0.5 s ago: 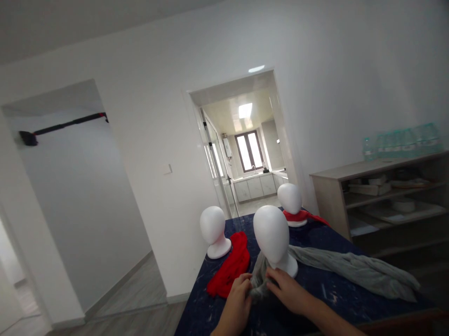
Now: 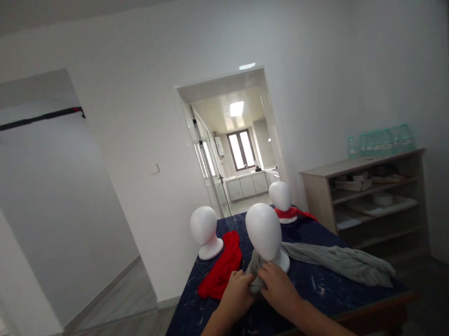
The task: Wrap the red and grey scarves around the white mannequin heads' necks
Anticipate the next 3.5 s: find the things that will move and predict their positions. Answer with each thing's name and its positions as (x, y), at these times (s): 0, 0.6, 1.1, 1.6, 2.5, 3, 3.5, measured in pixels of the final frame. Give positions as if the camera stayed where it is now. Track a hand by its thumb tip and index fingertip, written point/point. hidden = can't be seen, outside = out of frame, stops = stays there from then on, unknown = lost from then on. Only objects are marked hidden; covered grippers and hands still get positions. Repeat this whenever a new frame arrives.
grey scarf: (314, 256) (294, 249) (287, 230) (294, 238) (279, 271) (283, 274) (282, 276)
left hand: (257, 298)/(256, 291) (255, 293)/(254, 288) (232, 272)/(234, 278) (263, 282)/(263, 289) (285, 265)/(283, 268) (285, 271)/(283, 266) (273, 276)/(275, 268)
right hand: (266, 288)/(259, 286) (301, 253)/(296, 247) (289, 221)/(291, 219) (302, 234)/(303, 235) (290, 284)/(280, 275) (287, 271)/(286, 277) (295, 266)/(293, 267)

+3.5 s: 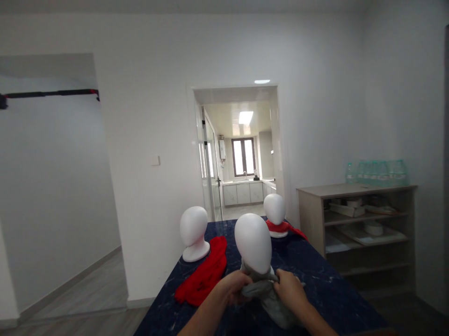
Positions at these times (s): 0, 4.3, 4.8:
grey scarf: (264, 291) (286, 248) (295, 250)
white mannequin head: (254, 248) (290, 228) (289, 228)
right hand: (279, 283)/(277, 284) (287, 240)/(292, 233) (298, 268)/(307, 255)

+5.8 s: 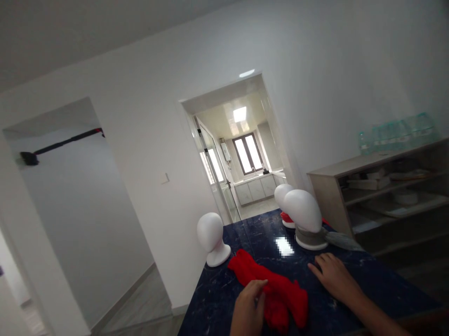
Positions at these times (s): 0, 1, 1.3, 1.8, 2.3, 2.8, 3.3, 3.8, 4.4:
red scarf: (272, 289) (272, 275) (273, 274) (264, 269) (254, 266) (255, 269) (246, 274) (235, 276) (273, 260)
left hand: (261, 296)/(266, 278) (268, 280)/(266, 263) (263, 275)/(265, 273) (264, 319)/(273, 318) (271, 292)/(273, 271) (256, 248)/(256, 252) (245, 245)/(246, 246) (251, 218)/(257, 226) (182, 172)/(196, 161)
right hand: (311, 265)/(315, 268) (306, 257)/(305, 261) (302, 256)/(300, 260) (304, 271)/(299, 271) (307, 272)/(300, 263) (282, 264)/(279, 256) (261, 235)/(263, 240) (246, 259)/(248, 252) (284, 222)/(292, 240)

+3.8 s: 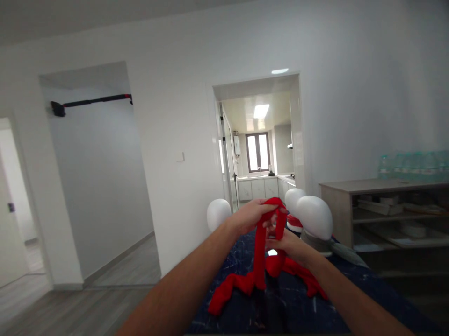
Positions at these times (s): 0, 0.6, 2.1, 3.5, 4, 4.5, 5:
red scarf: (263, 254) (314, 244) (298, 277) (308, 276) (314, 274) (368, 238) (328, 251)
white mannequin head: (218, 217) (218, 217) (218, 217) (219, 222) (230, 223) (263, 238) (264, 242)
left hand: (281, 207)/(285, 216) (227, 149)/(237, 144) (253, 292)/(262, 277) (225, 235)/(212, 232) (237, 235)/(226, 230) (270, 254)/(252, 244) (268, 268)/(250, 254)
right hand: (265, 244)/(265, 239) (314, 218)/(319, 235) (251, 265)/(248, 258) (296, 272)/(297, 254) (302, 261)/(301, 250) (340, 150)/(330, 155) (314, 188)/(308, 197)

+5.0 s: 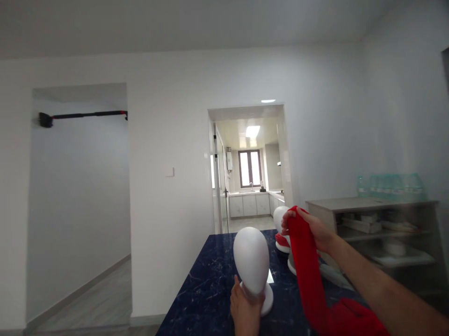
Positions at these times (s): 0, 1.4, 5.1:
red scarf: (310, 275) (311, 262) (271, 322)
left hand: (255, 298)/(237, 281) (250, 227)/(249, 216) unknown
right hand: (295, 210)/(290, 219) (309, 256)/(322, 273) (282, 296)/(280, 299)

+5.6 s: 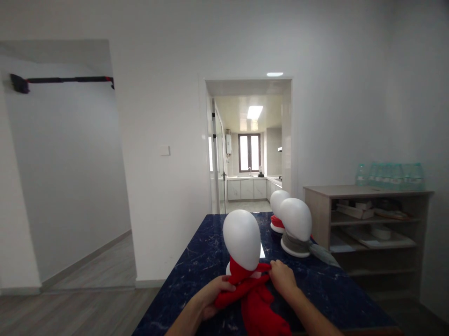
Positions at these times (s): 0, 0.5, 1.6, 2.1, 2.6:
red scarf: (253, 292) (250, 290) (213, 282) (227, 302) (250, 306)
left hand: (237, 293)/(242, 283) (223, 283)/(221, 277) (196, 265)/(205, 252) (201, 302)/(216, 292) (246, 314)/(261, 318)
right hand: (273, 268)/(272, 270) (273, 270)/(272, 272) (273, 269)/(273, 272) (272, 269)/(272, 272) (258, 276)/(265, 303)

